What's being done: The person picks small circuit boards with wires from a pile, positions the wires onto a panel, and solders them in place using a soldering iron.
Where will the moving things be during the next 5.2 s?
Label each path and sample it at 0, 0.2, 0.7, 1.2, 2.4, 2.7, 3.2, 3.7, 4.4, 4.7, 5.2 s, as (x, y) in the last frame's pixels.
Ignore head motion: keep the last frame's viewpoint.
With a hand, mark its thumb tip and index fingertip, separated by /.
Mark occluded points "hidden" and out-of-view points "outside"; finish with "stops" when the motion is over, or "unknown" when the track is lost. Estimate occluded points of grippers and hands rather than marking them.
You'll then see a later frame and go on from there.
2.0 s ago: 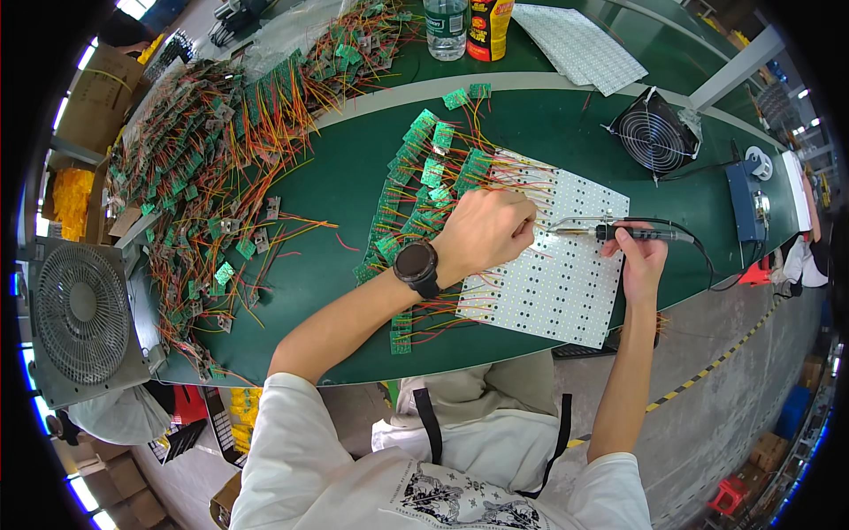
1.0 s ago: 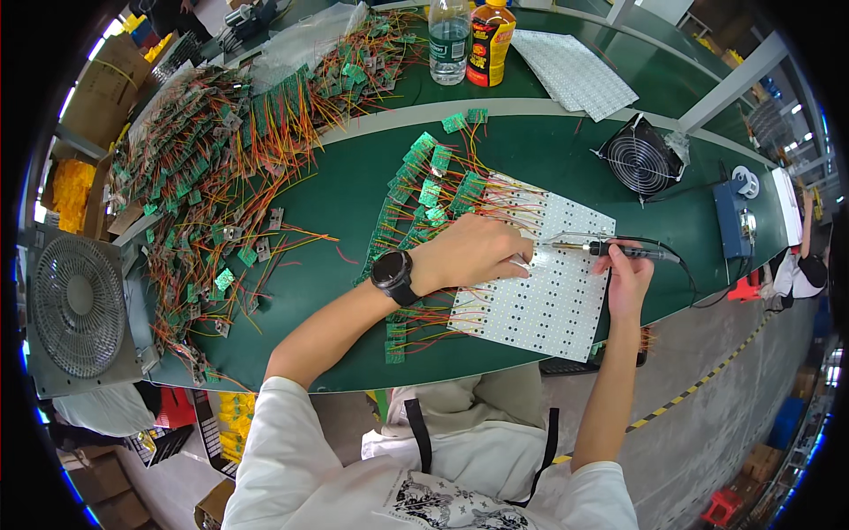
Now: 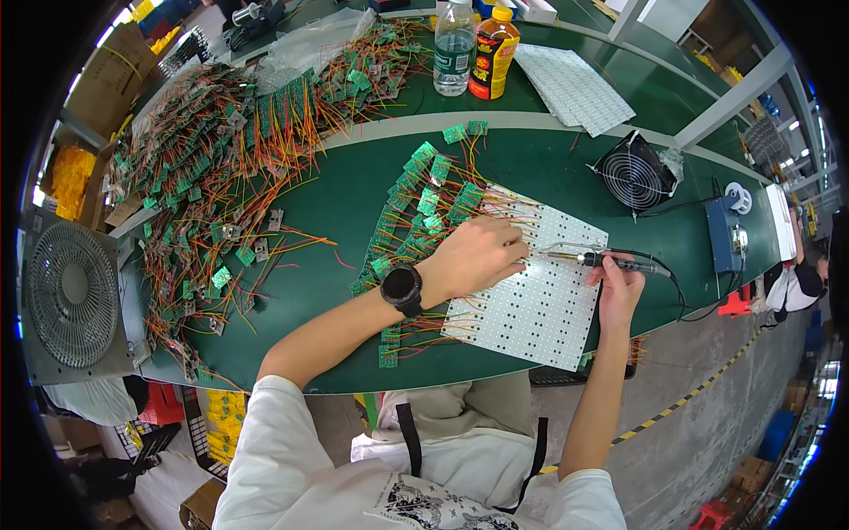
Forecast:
small green wired circuit board: (245, 303) (245, 303) (245, 303) (245, 303) (245, 303) (245, 303) (245, 303) (245, 303) (245, 303) (240, 307) (285, 336)
left hand: (521, 266)/(516, 255) (520, 263)/(516, 251) (523, 275)/(529, 267) (519, 269)/(519, 264) (508, 264)/(507, 259) (510, 264)/(509, 259) (509, 266)/(508, 259) (505, 265)/(515, 248) (258, 306)/(242, 300) (252, 301)/(244, 293) (281, 319)/(269, 310)

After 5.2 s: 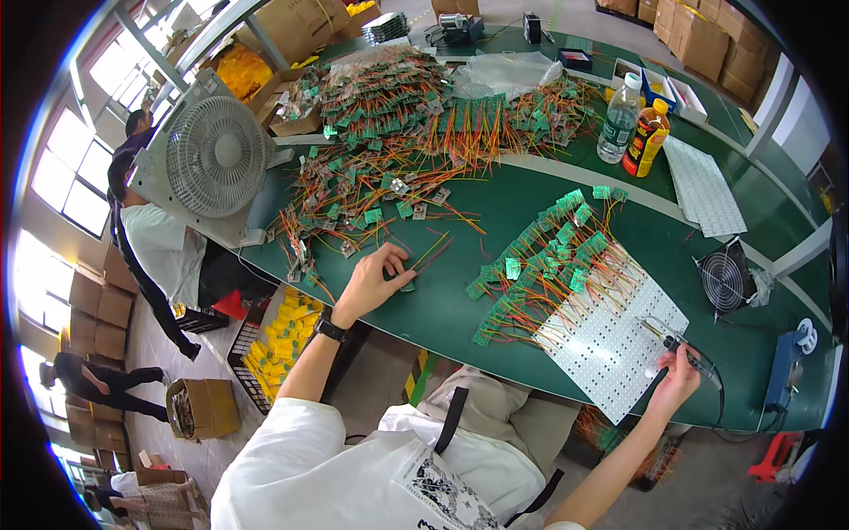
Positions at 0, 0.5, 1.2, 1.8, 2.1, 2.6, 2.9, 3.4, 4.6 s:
small green wired circuit board: (406, 285) (428, 296) hidden hidden hidden hidden hidden hidden hidden
left hand: (409, 271)/(402, 260) (437, 279)/(438, 274) (625, 297)/(626, 294) (607, 319)/(601, 316) (606, 319)/(602, 315) (599, 317)/(598, 315) (599, 317)/(597, 315) (598, 316)/(596, 314) (604, 330)/(603, 321)

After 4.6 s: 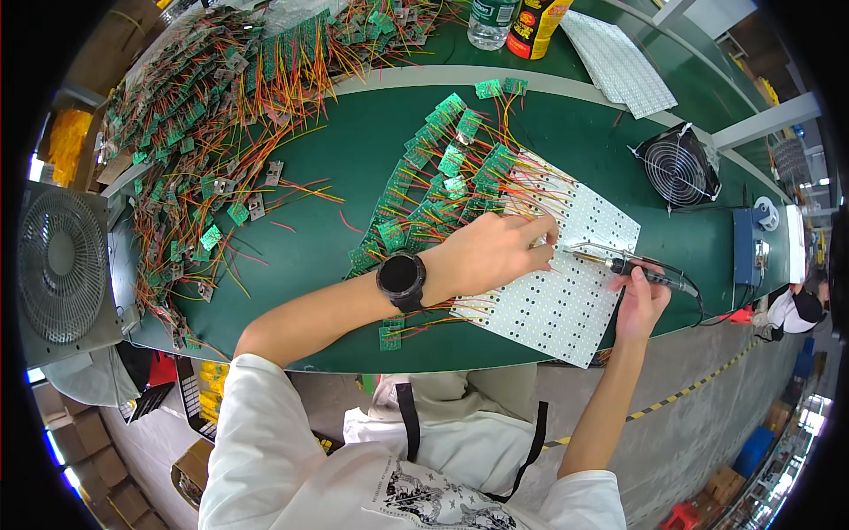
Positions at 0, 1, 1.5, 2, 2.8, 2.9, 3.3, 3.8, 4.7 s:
left hand: (541, 269)/(536, 258) (526, 262)/(526, 254) (525, 263)/(526, 254) (525, 263)/(526, 255) (525, 262)/(525, 254) (525, 263)/(525, 254) (527, 262)/(526, 255) (529, 271)/(530, 255) (257, 209)/(252, 188)
right hand: (638, 267)/(635, 256) (626, 272)/(625, 260) (626, 271)/(624, 259) (633, 272)/(630, 258) (625, 271)/(625, 258) (627, 272)/(627, 258) (630, 272)/(629, 258) (634, 262)/(632, 253) (628, 253)/(623, 249)

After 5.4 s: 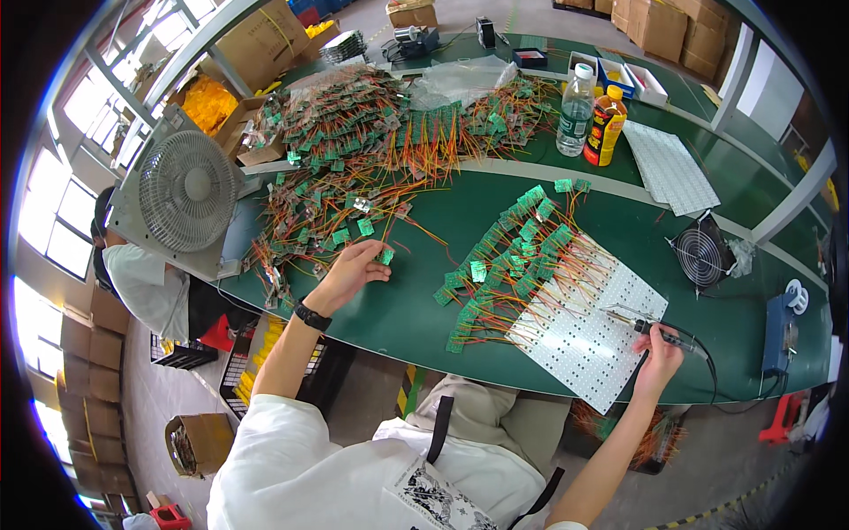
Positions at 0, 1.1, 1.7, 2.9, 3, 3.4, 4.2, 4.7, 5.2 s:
left hand: (378, 245)/(393, 250) (568, 312)/(574, 308) (571, 318)/(569, 316) (572, 317)/(569, 315) (572, 317)/(569, 315) (573, 318)/(569, 314) (578, 316)/(575, 308) (576, 325)/(569, 311) (561, 324)/(573, 319)
right hand: (657, 326)/(654, 324) (657, 331)/(656, 326) (658, 330)/(658, 324) (648, 341)/(650, 333) stops

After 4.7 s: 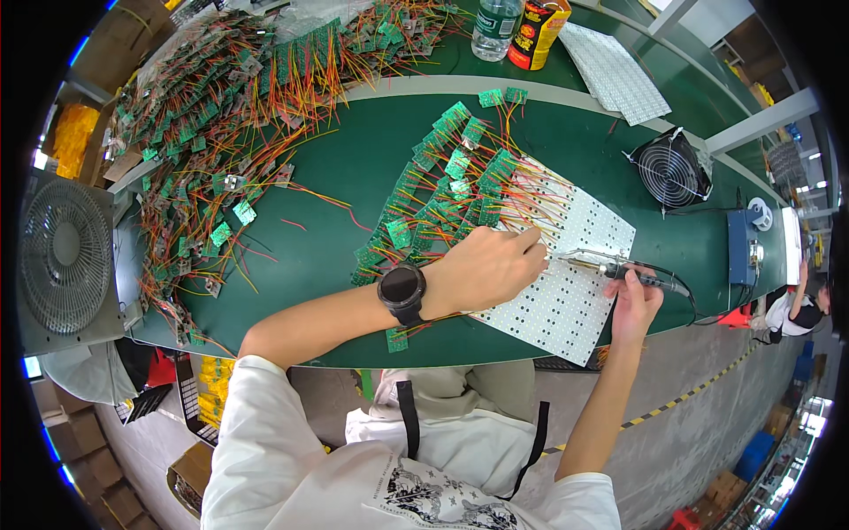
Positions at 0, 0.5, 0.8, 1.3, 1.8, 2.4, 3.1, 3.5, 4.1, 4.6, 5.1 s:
left hand: (539, 275)/(527, 258) (520, 277)/(534, 268) (519, 278)/(525, 270) (519, 274)/(521, 268) (520, 274)/(524, 266) (520, 273)/(522, 266) (520, 274)/(522, 266) (517, 270)/(523, 260) (526, 384)/(530, 336) (306, 236)/(299, 228) (261, 216)/(244, 200)
right hand: (630, 273)/(627, 263) (626, 274)/(625, 265) (624, 276)/(623, 265) (620, 278)/(620, 266) (620, 278)/(620, 266) (617, 278)/(619, 266) (626, 277)/(622, 266) (625, 269)/(623, 259) (625, 259)/(621, 255) stops

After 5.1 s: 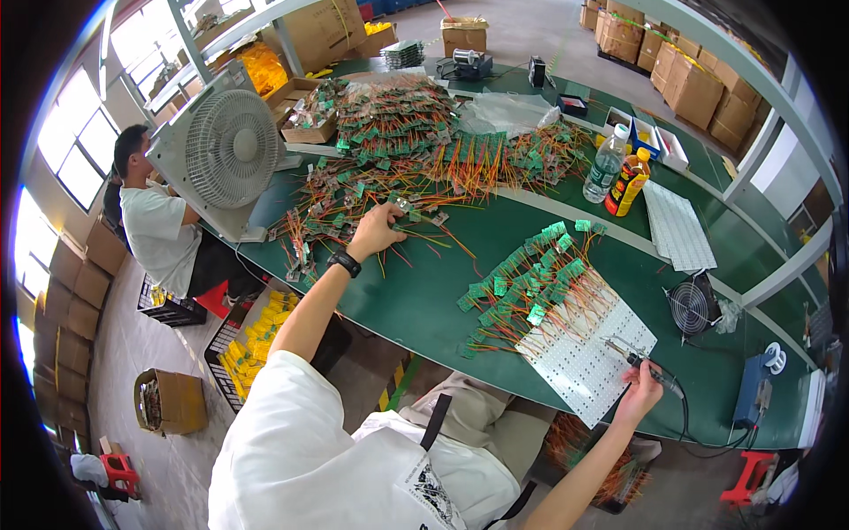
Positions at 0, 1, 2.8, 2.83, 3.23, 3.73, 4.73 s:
small green wired circuit board: (397, 227) (428, 281) hidden hidden hidden hidden hidden
left hand: (403, 237)/(396, 219) (429, 258)/(431, 258) (568, 346)/(567, 341) (568, 346)/(567, 341) (567, 344)/(565, 340) (567, 344)/(564, 341) (570, 356)/(563, 347)
right hand: (646, 362)/(643, 359) (646, 365)/(645, 362) (634, 378)/(638, 370) (632, 378)/(637, 370) (632, 377)/(635, 370) (631, 377)/(633, 370) (640, 378)/(641, 371)

